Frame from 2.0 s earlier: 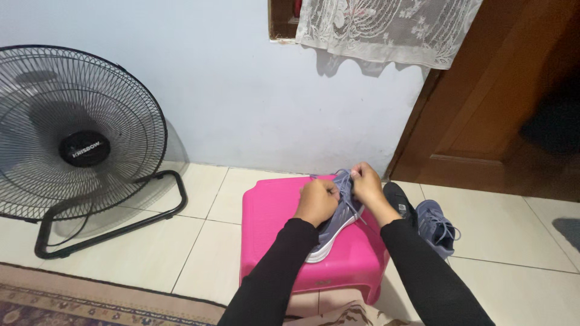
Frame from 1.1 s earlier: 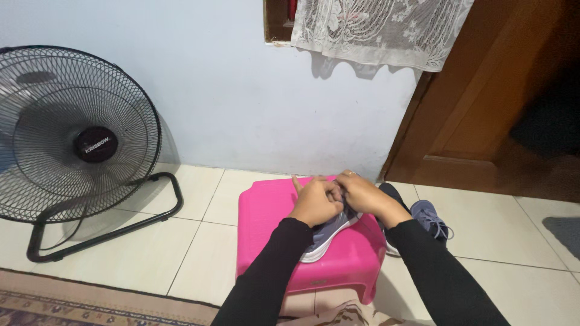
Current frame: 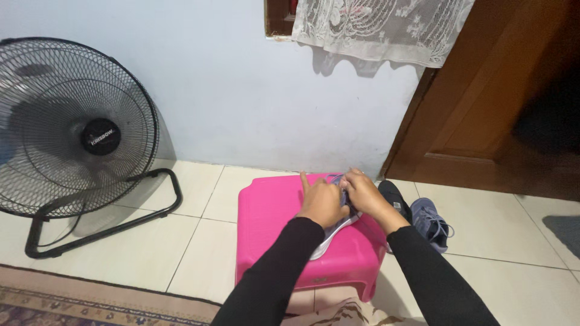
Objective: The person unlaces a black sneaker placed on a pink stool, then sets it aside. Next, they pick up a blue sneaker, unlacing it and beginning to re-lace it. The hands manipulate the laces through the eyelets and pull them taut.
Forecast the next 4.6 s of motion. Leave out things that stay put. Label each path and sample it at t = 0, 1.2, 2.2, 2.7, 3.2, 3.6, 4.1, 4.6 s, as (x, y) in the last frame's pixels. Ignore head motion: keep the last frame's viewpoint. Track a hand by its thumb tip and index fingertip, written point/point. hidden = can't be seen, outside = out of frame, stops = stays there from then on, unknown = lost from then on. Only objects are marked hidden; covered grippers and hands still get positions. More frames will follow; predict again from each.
blue shoelace: (343, 193) hidden (346, 186) (331, 187) (343, 190) (376, 197) (349, 194) (335, 186)
left hand: (341, 208)/(337, 199) (340, 201)/(337, 198) (326, 192)/(329, 167) (320, 185)/(318, 186) stops
right hand: (344, 182)/(344, 185) (340, 185)/(341, 187) (366, 176)/(371, 165) (337, 195)/(339, 194) (365, 183)/(366, 185) (465, 199)/(464, 212) (367, 188)/(368, 186) (340, 190)/(341, 189)

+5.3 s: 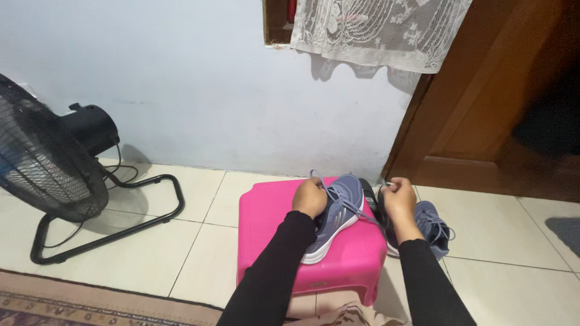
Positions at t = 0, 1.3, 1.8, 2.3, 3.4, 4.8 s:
blue shoelace: (350, 201) (329, 190) (334, 188) (344, 185) (346, 197) (344, 196)
left hand: (321, 188)/(321, 184) (330, 198)/(318, 182) (337, 205)/(310, 176) (327, 204)/(325, 195) (327, 202)/(325, 196) (336, 203)/(336, 187)
right hand: (384, 186)/(388, 181) (334, 201)/(336, 203) (333, 179)/(336, 182) (338, 153)/(340, 150) (340, 193)/(358, 195) (351, 193)/(351, 191)

